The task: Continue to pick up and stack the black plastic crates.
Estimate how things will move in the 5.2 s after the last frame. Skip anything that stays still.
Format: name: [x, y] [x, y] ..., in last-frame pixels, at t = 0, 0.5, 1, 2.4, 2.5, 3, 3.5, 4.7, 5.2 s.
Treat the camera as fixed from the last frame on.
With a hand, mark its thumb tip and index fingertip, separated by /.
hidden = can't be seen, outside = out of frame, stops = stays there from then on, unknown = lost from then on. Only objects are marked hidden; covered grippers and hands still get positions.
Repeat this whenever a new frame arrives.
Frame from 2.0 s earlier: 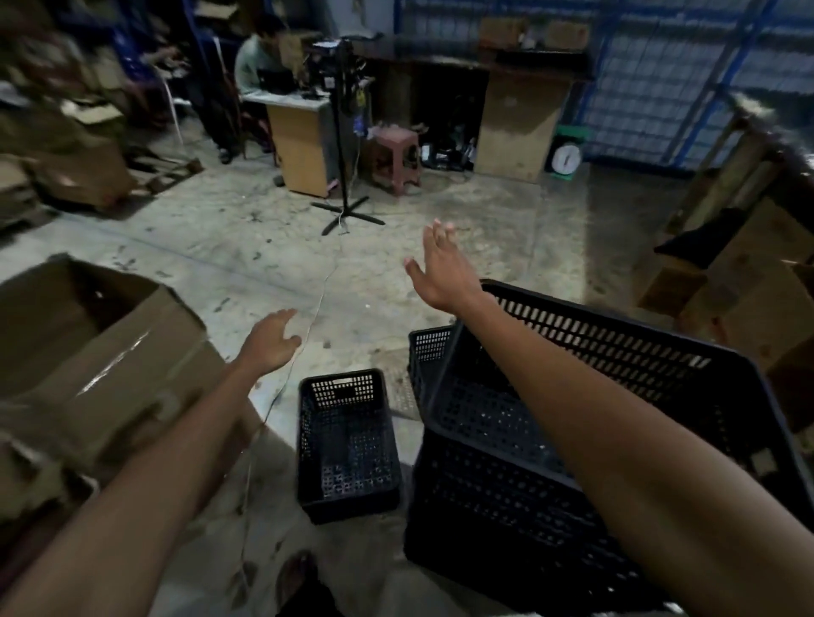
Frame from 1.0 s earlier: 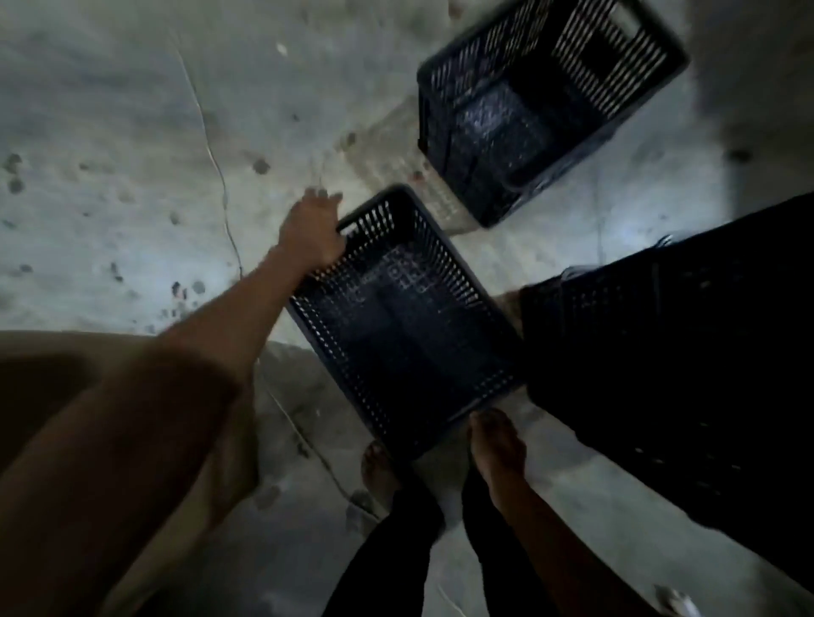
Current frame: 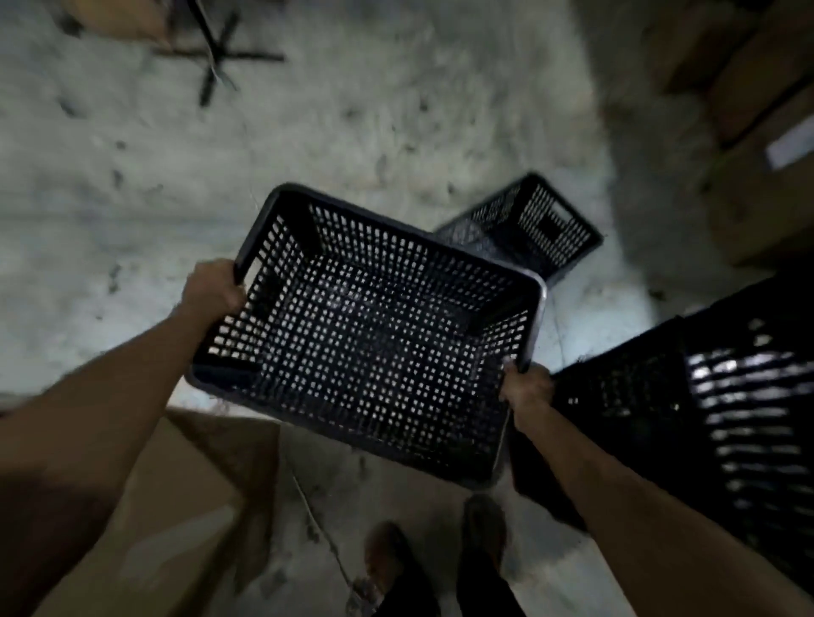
black perforated plastic crate: [375, 337] outside hidden outside outside outside outside outside outside

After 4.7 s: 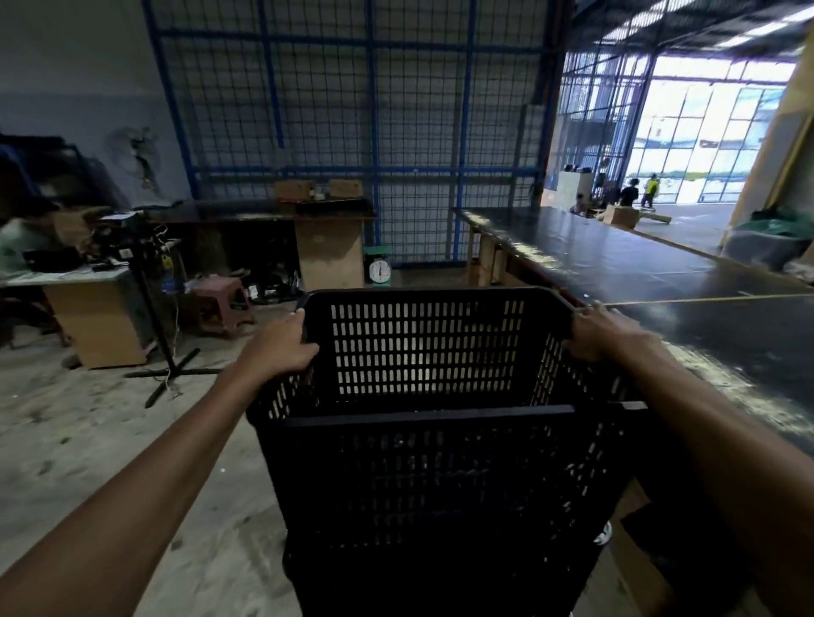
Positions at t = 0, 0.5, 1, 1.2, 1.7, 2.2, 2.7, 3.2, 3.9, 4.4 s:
black perforated plastic crate: [445, 433] [503, 420] stops
black perforated plastic crate: [335, 494] [335, 494] [335, 494] [335, 494] [335, 494] [341, 481] [318, 474] [245, 363] [178, 129] [282, 119]
left hand: [317, 343]/[304, 314] [191, 318]/[195, 324] [180, 419]/[178, 429] [196, 446]/[192, 452] [291, 473]/[279, 479] [302, 515]/[297, 523] [264, 477]/[257, 480] [182, 353]/[178, 354] [88, 102]/[84, 108] [142, 81]/[132, 89]
right hand: [565, 340]/[575, 322] [292, 272]/[306, 262] [219, 359]/[236, 354] [245, 410]/[260, 406] [347, 446]/[356, 433] [383, 456]/[392, 447] [374, 452]/[377, 451] [315, 348]/[321, 347] [313, 80]/[330, 78] [466, 51]/[479, 51]

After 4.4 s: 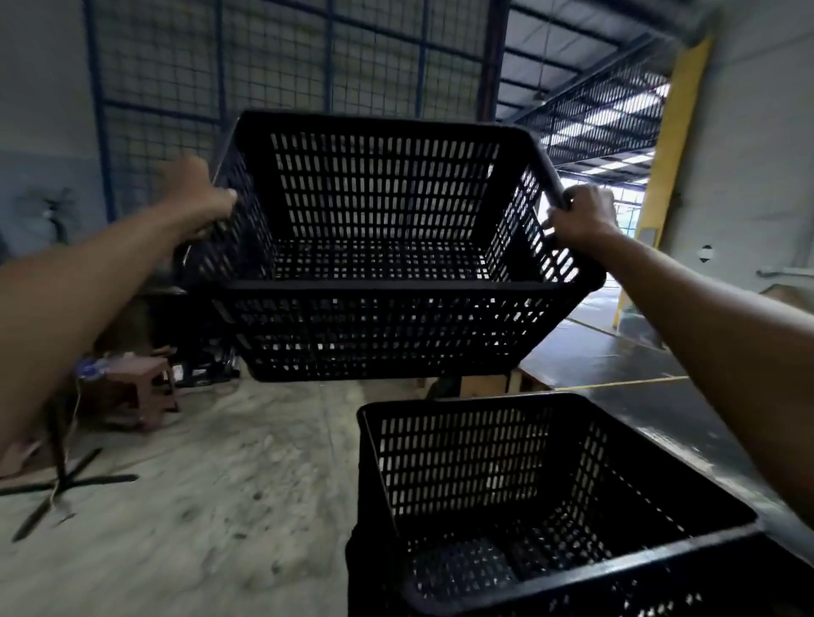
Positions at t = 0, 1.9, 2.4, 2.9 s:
black perforated plastic crate: [392, 252] hidden [568, 422] [562, 424]

